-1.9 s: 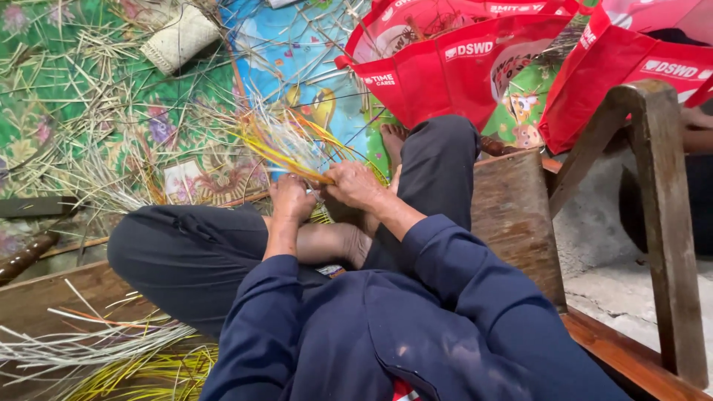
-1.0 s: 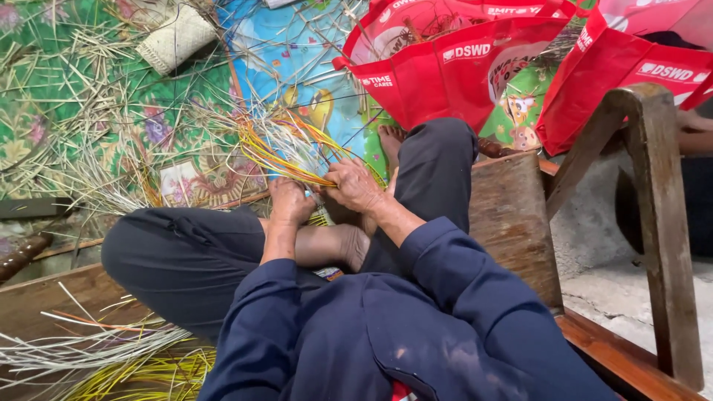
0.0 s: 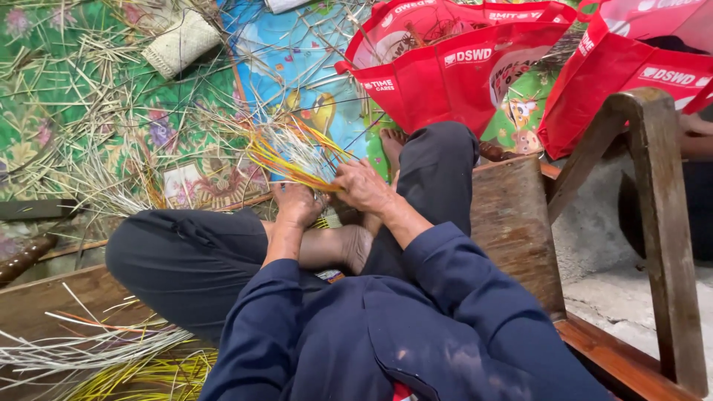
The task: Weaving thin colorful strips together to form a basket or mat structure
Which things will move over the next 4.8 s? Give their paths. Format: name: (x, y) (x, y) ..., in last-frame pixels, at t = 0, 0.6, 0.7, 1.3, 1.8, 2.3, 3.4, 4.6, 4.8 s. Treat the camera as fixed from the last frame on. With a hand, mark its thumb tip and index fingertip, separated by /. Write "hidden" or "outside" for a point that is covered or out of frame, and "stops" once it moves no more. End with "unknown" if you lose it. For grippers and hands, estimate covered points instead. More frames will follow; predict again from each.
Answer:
left hand: (321, 200)/(312, 201) (323, 199)/(315, 197) (324, 198)/(319, 194) (323, 196)/(318, 197) (325, 192)/(317, 198) (329, 197)/(324, 200) stops
right hand: (338, 192)/(340, 192) (338, 183)/(338, 185) (336, 180)/(336, 183) (337, 181)/(337, 180) (340, 187)/(340, 187) (338, 180)/(337, 180) (344, 181)/(340, 180) (345, 179)/(345, 175) (348, 189)/(349, 185)

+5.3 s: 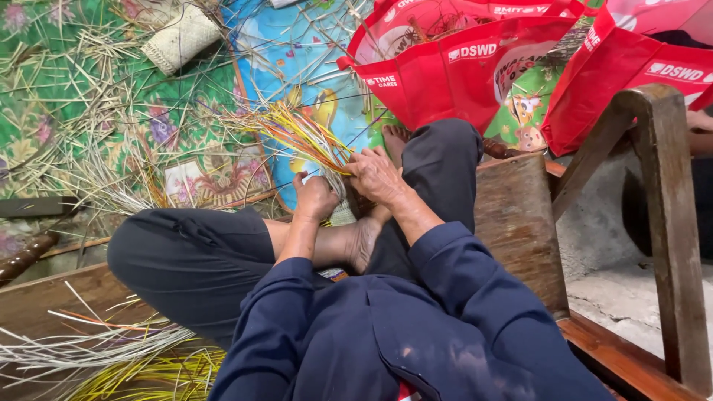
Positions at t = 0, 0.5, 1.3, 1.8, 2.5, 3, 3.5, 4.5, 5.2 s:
right hand: (351, 179)/(350, 178) (345, 179)/(347, 177) (347, 186)/(346, 185) (351, 188)/(353, 186) (351, 178)/(348, 175) (351, 185)/(352, 186) (347, 173)/(349, 173) (337, 169)/(345, 171) (349, 167)/(349, 172)

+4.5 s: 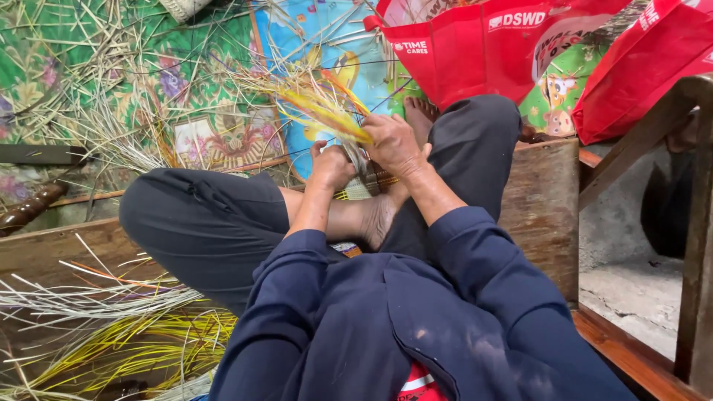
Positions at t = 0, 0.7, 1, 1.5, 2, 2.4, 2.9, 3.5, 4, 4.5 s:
left hand: (357, 164)/(351, 167) (354, 160)/(348, 168) (357, 157)/(349, 166) (350, 162)/(343, 167) (332, 138)/(336, 144) (332, 149)/(325, 148) (353, 147)/(352, 161) (354, 158)/(342, 152) (348, 160)/(347, 163) (348, 159)/(341, 164)
right hand: (359, 140)/(367, 143) (370, 139)/(370, 144) (365, 158)/(376, 154) (360, 143)/(371, 146) (366, 152)/(370, 150) (369, 144)/(375, 146) (371, 136)/(372, 146) (371, 165)/(386, 157) (377, 161)/(378, 156) (368, 142)/(374, 139)

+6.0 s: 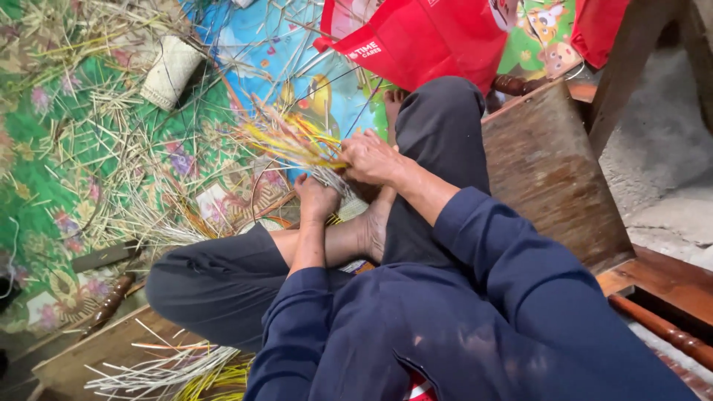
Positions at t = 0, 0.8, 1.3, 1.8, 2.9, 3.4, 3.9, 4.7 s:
partly woven piece with yellow, orange and white strips: (322, 163) (332, 159) (333, 156) (337, 157) (342, 153) (348, 154) (343, 159) (343, 157)
left hand: (332, 187)/(332, 186) (343, 191)/(342, 190) (344, 188)/(344, 186) (348, 188)/(345, 184) (354, 180)/(355, 176) (354, 172)/(324, 164) (356, 172)/(355, 171) (360, 166)/(352, 174)
right hand: (344, 177)/(349, 167) (353, 153)/(359, 162) (351, 153)/(361, 158) (352, 155)/(361, 157) (358, 152)/(359, 150) (367, 161)/(369, 153) stops

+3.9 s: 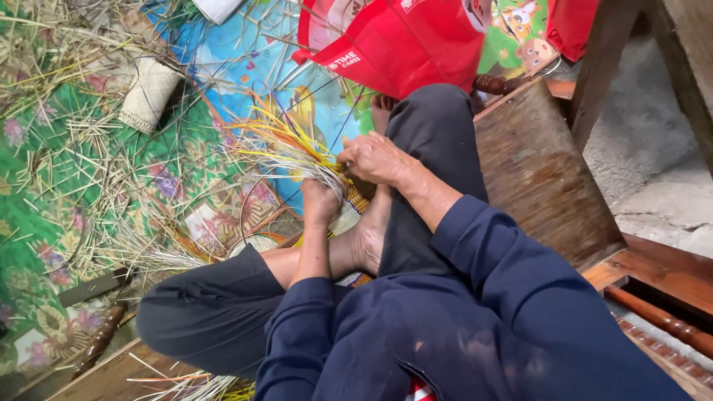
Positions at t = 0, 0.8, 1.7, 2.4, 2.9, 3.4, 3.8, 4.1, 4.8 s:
partly woven piece with yellow, orange and white strips: (326, 169) (325, 167) (332, 168) (333, 167) (334, 172) (325, 175) (301, 180) (299, 187) (308, 194)
left hand: (340, 181)/(339, 179) (343, 174)/(337, 183) (346, 172)/(317, 166) (341, 180)/(339, 183) (338, 185)/(338, 188) (334, 172)/(339, 176) (284, 169)/(295, 160) (303, 163)/(290, 166) (313, 179)/(310, 173)
right hand: (349, 168)/(350, 168) (350, 168)/(348, 165) (347, 157)/(349, 160) (354, 164)/(354, 167) (345, 167)/(343, 165) (300, 159)/(297, 158) (293, 202)/(298, 140) (320, 199)/(308, 161) (318, 222)/(315, 216)

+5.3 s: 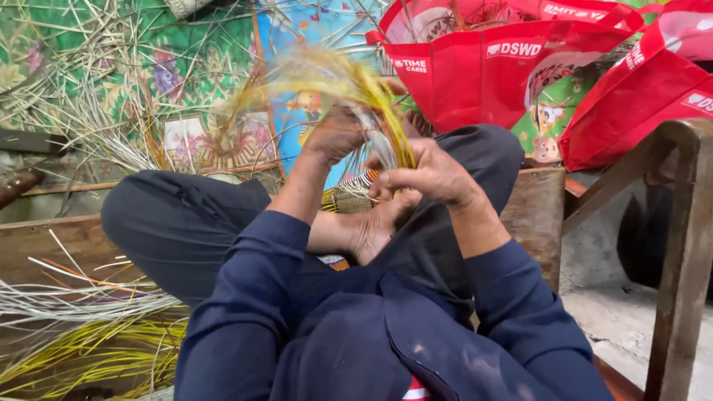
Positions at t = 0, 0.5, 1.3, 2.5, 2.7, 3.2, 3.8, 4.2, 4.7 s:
partly woven piece with yellow, orange and white strips: (373, 162) (381, 169) (383, 182) (367, 176) (365, 173) (367, 172) (365, 170) stops
left hand: (379, 132)/(384, 109) (304, 53)/(311, 42) (255, 18)/(251, 18) (340, 168)/(326, 154) (336, 172)/(318, 154) (355, 146)/(351, 130) (394, 190)/(399, 182) (392, 191)/(396, 180) (389, 192)/(397, 183)
right hand: (378, 186)/(378, 180) (440, 232)/(422, 214) (496, 283)/(481, 279) (487, 153)/(487, 141) (405, 145)/(400, 141) (381, 147)/(383, 139) (376, 144)/(366, 132) (383, 137)/(378, 122) (586, 6)/outside

